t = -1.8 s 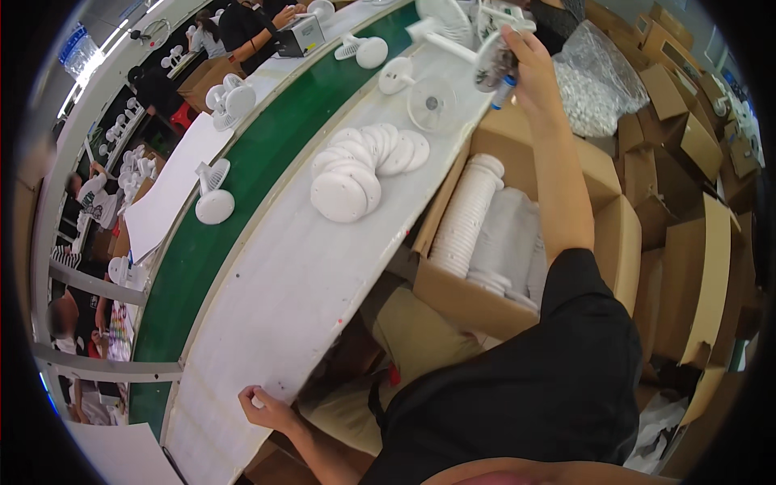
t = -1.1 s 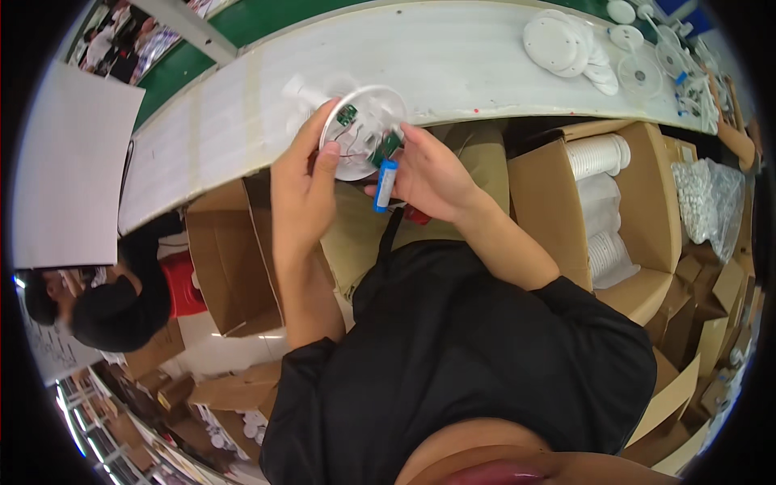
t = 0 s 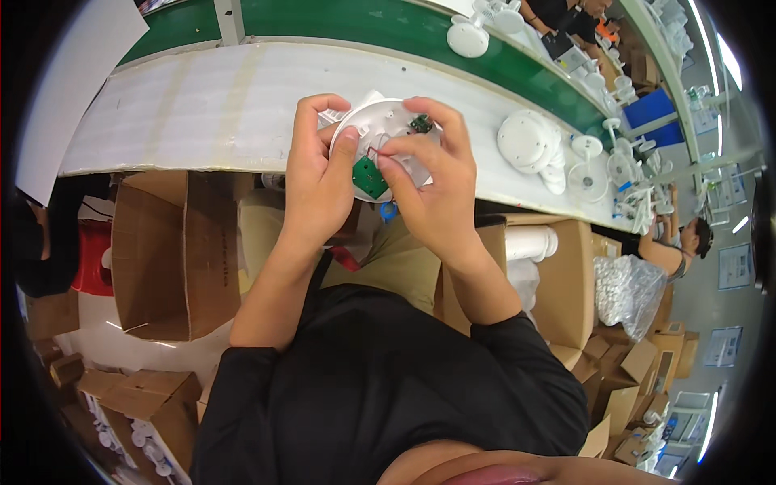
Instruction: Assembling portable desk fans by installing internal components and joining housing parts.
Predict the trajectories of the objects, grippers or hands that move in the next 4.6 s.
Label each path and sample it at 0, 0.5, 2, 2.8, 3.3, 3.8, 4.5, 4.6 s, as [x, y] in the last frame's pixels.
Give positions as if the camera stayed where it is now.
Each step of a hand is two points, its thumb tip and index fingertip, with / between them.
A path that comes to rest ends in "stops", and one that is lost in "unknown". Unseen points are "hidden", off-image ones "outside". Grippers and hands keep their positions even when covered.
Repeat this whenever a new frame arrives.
white desk fan: [382, 143] [382, 137] [346, 153] [379, 135] [385, 139] [381, 131] [371, 128] [367, 130]
blue cylindrical battery: [388, 211] [394, 215] [362, 216] [402, 198] [404, 210] [384, 134] [367, 132] [367, 133]
left hand: [354, 144]/[357, 113] [382, 162]/[376, 143] [320, 148]/[324, 134] [340, 141]/[352, 132] [341, 148]/[354, 137] [346, 140]/[350, 128] [341, 131]/[334, 127] [336, 133]/[331, 128]
right hand: [394, 152]/[390, 133] [396, 148]/[383, 138] [353, 135]/[339, 127] [418, 197]/[431, 168] [414, 212]/[395, 181] [410, 150]/[412, 131] [393, 164]/[389, 131] [421, 156]/[428, 121]

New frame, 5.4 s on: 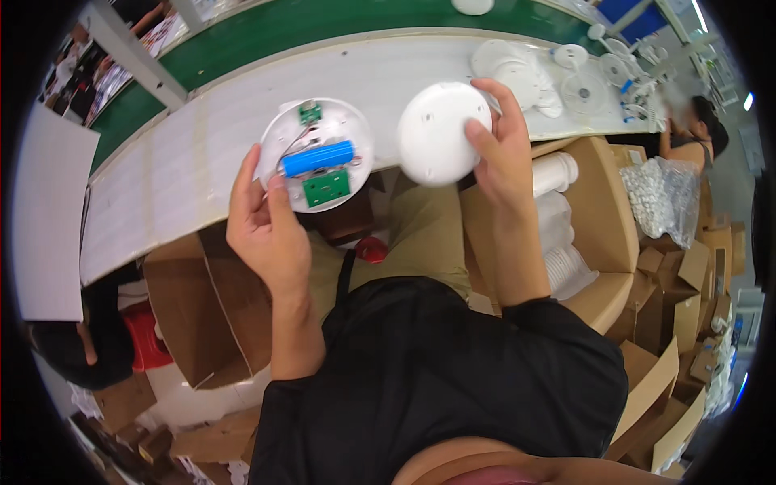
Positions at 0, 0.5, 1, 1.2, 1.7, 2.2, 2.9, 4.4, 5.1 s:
white desk fan: [315, 152] [306, 155] [318, 180] [323, 186] [330, 211] [323, 199] [367, 222] [373, 223] [399, 218]
round white base cover: [443, 133] [315, 180] [313, 202] [314, 210] [321, 226] [301, 244] hidden hidden hidden
left hand: [280, 180]/[256, 148] [265, 211]/[245, 181] [291, 239]/[267, 203] [295, 243]/[272, 209] [305, 258]/[281, 227] [217, 222]/[258, 206] [291, 263]/[321, 238] [192, 262]/[277, 271] [237, 275]/[304, 263]
right hand: [463, 132]/[469, 93] [343, 172]/[347, 123] [335, 215]/[331, 160] [335, 222]/[333, 167] [333, 247]/[319, 198] [319, 249]/[306, 220] [344, 293]/[308, 235] [321, 308]/[287, 216] [335, 336]/[293, 220]

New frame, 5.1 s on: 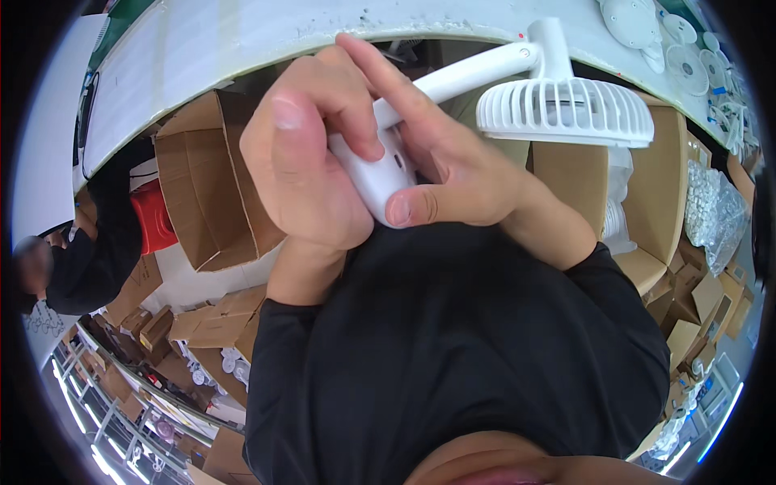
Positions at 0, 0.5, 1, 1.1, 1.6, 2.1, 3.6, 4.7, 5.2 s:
white desk fan: [473, 103] [496, 84] outside outside hidden hidden hidden hidden hidden
white desk fan: [684, 58] [684, 58] [684, 58] [684, 58] [684, 58] [676, 53] [699, 90] hidden hidden
left hand: [237, 126]/[366, 115] [282, 105]/[375, 111] outside [320, 5]/[332, 6] [329, 21]/[338, 26] outside/[338, 5] [472, 20]/[472, 20] outside outside
right hand: [383, 241]/[350, 58] [386, 213]/[342, 65] outside outside [536, 6]/[520, 1] [686, 84]/[692, 91] unknown

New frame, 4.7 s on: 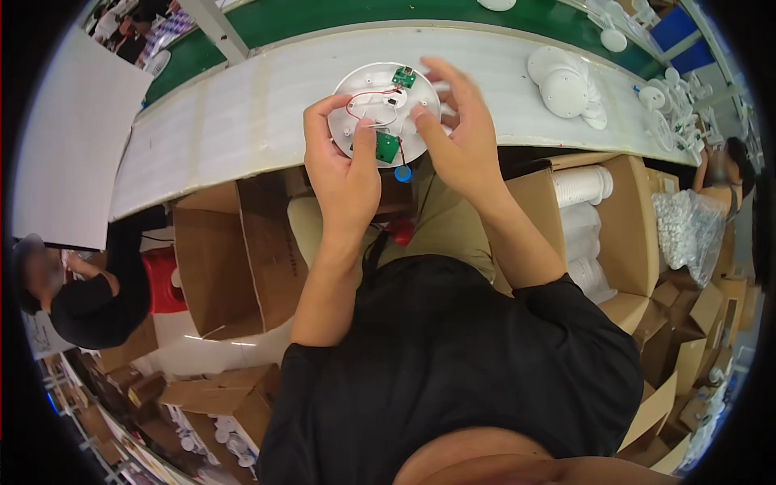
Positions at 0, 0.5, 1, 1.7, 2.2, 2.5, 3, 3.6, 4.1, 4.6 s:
white desk fan: [384, 113] [381, 110] [384, 120] [393, 96] [387, 91] [389, 92] [381, 95] [377, 107] [434, 103] [508, 68]
blue cylindrical battery: [403, 173] [394, 178] [391, 185] [431, 160] [411, 108] [394, 97] [393, 97] [394, 107] [450, 107] [527, 96]
left hand: [372, 129]/[352, 100] [359, 126]/[341, 112] [348, 127]/[340, 119] [369, 114]/[363, 102] [366, 116]/[357, 103] [370, 116]/[362, 103] [366, 111]/[352, 102] [361, 126]/[353, 114] [409, 121]/[414, 107] [325, 68]/[326, 60]
right hand: [417, 113]/[415, 71] [372, 98]/[359, 93] [370, 104]/[356, 101] [440, 163]/[433, 144] [429, 108]/[420, 86] [423, 96]/[422, 78] [421, 107]/[410, 90] [429, 124]/[417, 94] [452, 131]/[469, 76] [530, 106]/[523, 61]

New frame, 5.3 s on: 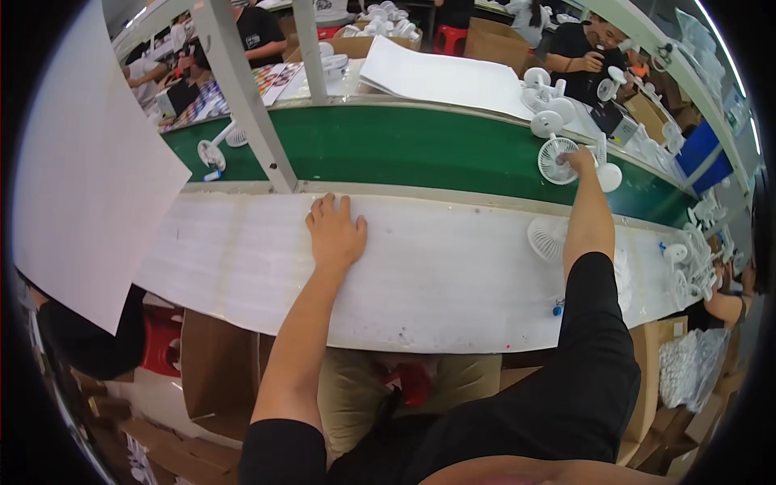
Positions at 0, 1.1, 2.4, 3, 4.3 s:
white desk fan: [555, 148] [427, 172] [431, 264] [434, 261] [459, 298]
round white base cover: [547, 124] [444, 115] [379, 238] [366, 239] [399, 261]
left hand: [358, 218]/[345, 200] [342, 202]/[337, 184] [371, 204]/[379, 211] [359, 203]/[363, 213] [407, 315]/[413, 273]
right hand: [563, 154]/[574, 154] [452, 129]/[450, 113] [408, 231]/[408, 226] [392, 234]/[396, 235] [469, 234]/[463, 207]

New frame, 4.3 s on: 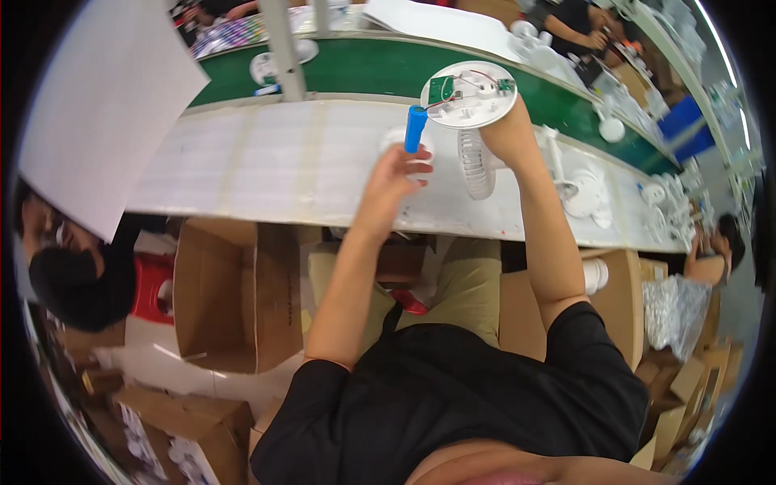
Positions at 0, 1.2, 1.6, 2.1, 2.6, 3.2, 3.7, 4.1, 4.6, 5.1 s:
white desk fan: [472, 119] [187, 212] [162, 179] [160, 173] [165, 166] hidden hidden hidden hidden hidden
white desk fan: [276, 63] [276, 63] [276, 63] [276, 63] [276, 63] [320, 62] [399, 58] [443, 55] [459, 56] [451, 56]
left hand: [416, 179]/[420, 147] [203, 215]/[212, 208] [160, 185]/[168, 182] [133, 197]/[132, 205] [297, 156]/[293, 143] [314, 143]/[302, 130] [374, 59]/[368, 49] [429, 53]/[434, 42] [450, 56]/[452, 53] [437, 46]/[439, 42]
right hand: [469, 108]/[463, 88] [275, 168]/[266, 154] [305, 187]/[298, 182] [296, 189]/[294, 188] [307, 156]/[299, 148] [327, 64]/[327, 62] [423, 55]/[416, 50] [455, 55]/[452, 45] [457, 56]/[455, 58] [455, 45]/[446, 43]

